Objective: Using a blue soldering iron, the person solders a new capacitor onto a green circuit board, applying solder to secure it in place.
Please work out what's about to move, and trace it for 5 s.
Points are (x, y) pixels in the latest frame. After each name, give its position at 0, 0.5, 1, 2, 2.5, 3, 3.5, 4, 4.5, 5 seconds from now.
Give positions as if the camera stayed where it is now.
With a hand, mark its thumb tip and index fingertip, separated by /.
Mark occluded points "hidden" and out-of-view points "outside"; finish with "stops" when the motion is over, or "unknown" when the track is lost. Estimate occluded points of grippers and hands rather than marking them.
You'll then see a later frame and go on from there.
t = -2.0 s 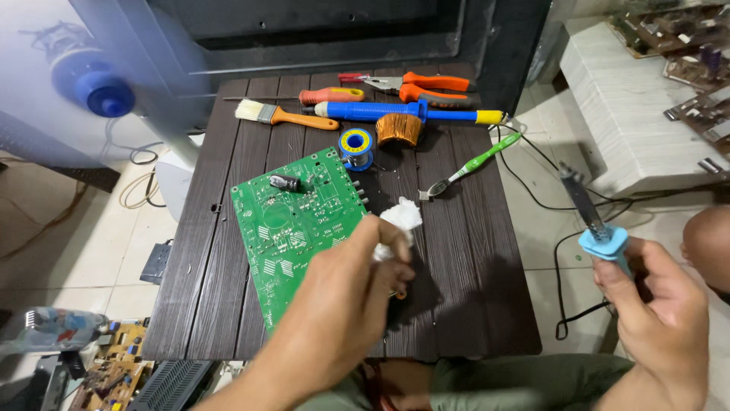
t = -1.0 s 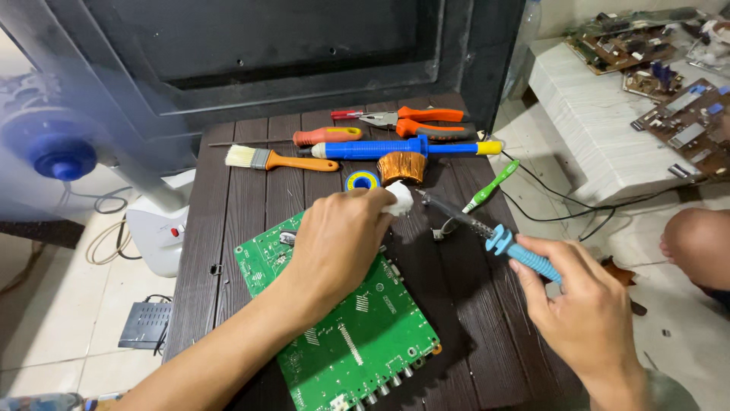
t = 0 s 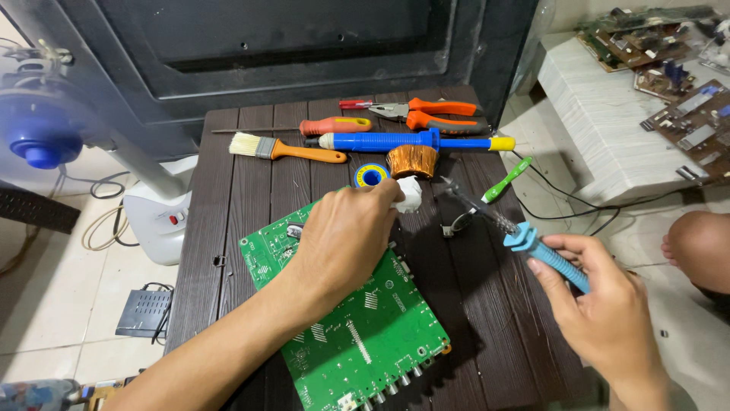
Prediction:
light blue soldering iron: (520, 239) (499, 236) (502, 241) (516, 240) (500, 240) (505, 243) (514, 245) (502, 245) (507, 236) (504, 230)
right hand: (537, 265)/(550, 245) (524, 256)/(520, 244) (527, 264)/(524, 249) (536, 256)/(543, 243) (527, 262)/(523, 242) (532, 264)/(528, 245) (539, 266)/(535, 248) (526, 266)/(527, 247) (528, 248)/(535, 239) (536, 244)/(530, 236)

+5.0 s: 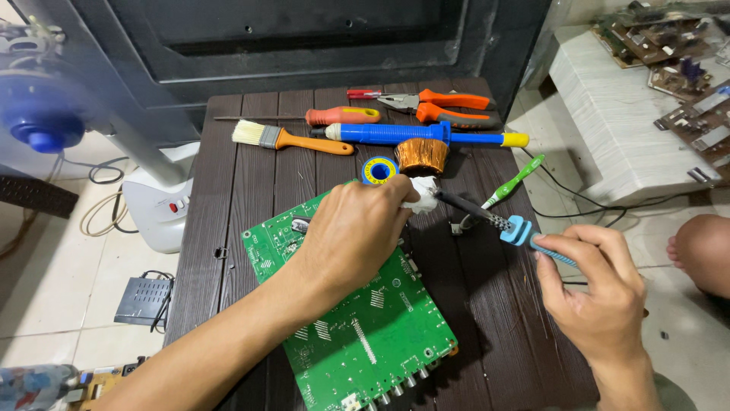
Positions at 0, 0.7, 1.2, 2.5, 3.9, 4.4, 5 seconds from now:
light blue soldering iron: (516, 231) (523, 234) (524, 235) (517, 239) (524, 249) (534, 249) (583, 274)
crumpled white tissue: (423, 194) (423, 196) (421, 196) (420, 190) (420, 187) (419, 181) (302, 141)
left hand: (405, 211)/(409, 196) (403, 213)/(405, 197) (401, 213)/(403, 195) (399, 210)/(400, 194) (398, 210)/(399, 194) (395, 201)/(398, 187) (297, 156)/(280, 146)
right hand: (548, 246)/(543, 237) (562, 246)/(546, 246) (561, 243)/(550, 246) (546, 254)/(544, 242) (558, 265)/(547, 247) (568, 265)/(559, 249) (623, 323)/(616, 311)

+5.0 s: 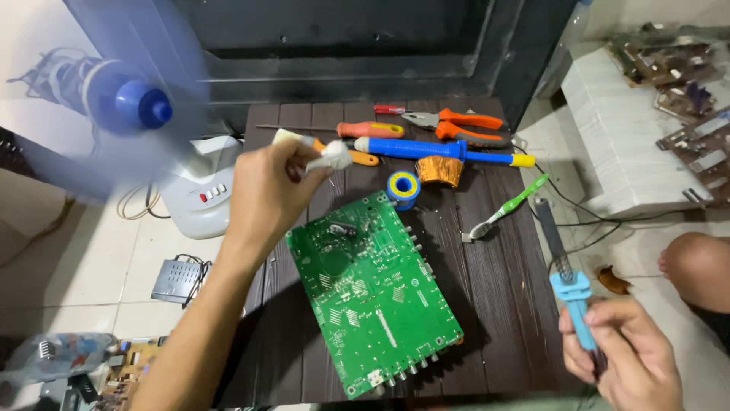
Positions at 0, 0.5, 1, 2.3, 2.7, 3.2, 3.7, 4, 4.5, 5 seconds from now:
light blue soldering iron: (569, 285) (572, 295) (536, 241) (521, 228) (539, 237) (561, 246) (541, 248) (515, 244) (515, 260) (520, 265)
crumpled white tissue: (334, 156) (322, 179) (318, 172) (331, 172) stops
green circuit board: (372, 290) (372, 290) (372, 290) (373, 290) (383, 305) (377, 312) stops
blue spool of solder wire: (403, 188) (403, 188) (403, 188) (403, 188) (403, 188) (399, 190) (334, 188) (343, 212) (341, 217) (345, 228)
left hand: (331, 172)/(317, 162) (319, 200)/(309, 195) (324, 190)/(319, 185) (339, 236)/(342, 213) (355, 249)/(356, 219) (414, 210)/(406, 178) (350, 214)/(326, 185) (357, 239)/(330, 216) (337, 229)/(331, 198) (339, 232)/(343, 216)
right hand: (599, 329)/(593, 318) (609, 309)/(565, 331) (588, 268)/(570, 293) (582, 249)/(547, 225) (562, 258)/(562, 250) (589, 268)/(584, 255) (561, 271)/(563, 257) (536, 260)/(538, 248) (542, 276)/(536, 268) (550, 280)/(546, 277)

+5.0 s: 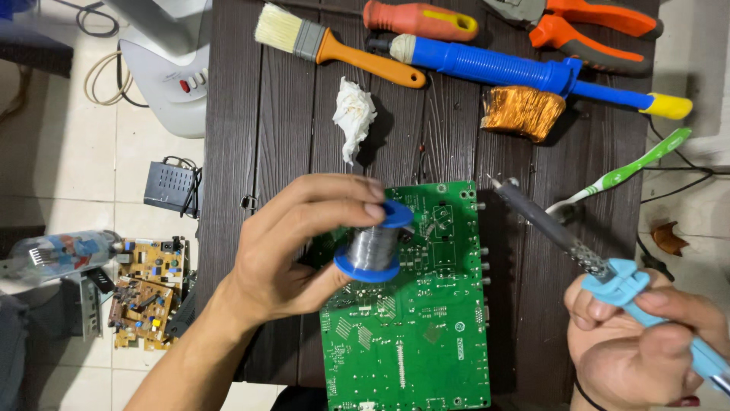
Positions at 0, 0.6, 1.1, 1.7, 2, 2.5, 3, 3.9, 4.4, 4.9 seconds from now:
light blue soldering iron: (617, 283) (643, 308) (629, 295) (552, 266) (556, 251) (577, 222) (636, 270) (587, 287) (578, 285) (578, 282)
blue spool of solder wire: (374, 243) (381, 322) (415, 317) (451, 359) (421, 354) (373, 249) (361, 174) (369, 177) stops
left hand: (363, 252)/(372, 217) (382, 350)/(382, 300) (426, 337)/(411, 298) (461, 386)/(452, 339) outside/(454, 332) (423, 282)/(413, 271) (409, 200)/(393, 198) (405, 206)/(386, 204) stops
right hand: (671, 332)/(650, 307) (722, 342)/(669, 341) (694, 362)/(660, 324) (490, 319)/(555, 319) (490, 318)/(554, 300) (513, 281)/(579, 261) (723, 332)/(662, 300) (675, 310)/(616, 318) (660, 312)/(603, 317) (658, 310)/(603, 315)

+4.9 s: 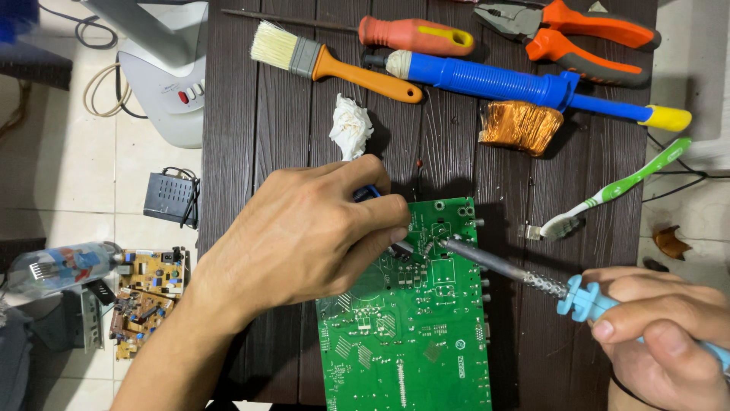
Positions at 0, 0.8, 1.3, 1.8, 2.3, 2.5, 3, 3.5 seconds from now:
blue spool of solder wire: (367, 195) (371, 196) (376, 197) (380, 196) (381, 196) (384, 196) (385, 197) (369, 189)
left hand: (401, 226)/(382, 224) (403, 228)/(384, 226) (407, 228)/(389, 226) (409, 227)/(396, 225) (409, 228)/(398, 224) (411, 229)/(397, 226) (413, 229)/(398, 226) (405, 220)/(384, 217)

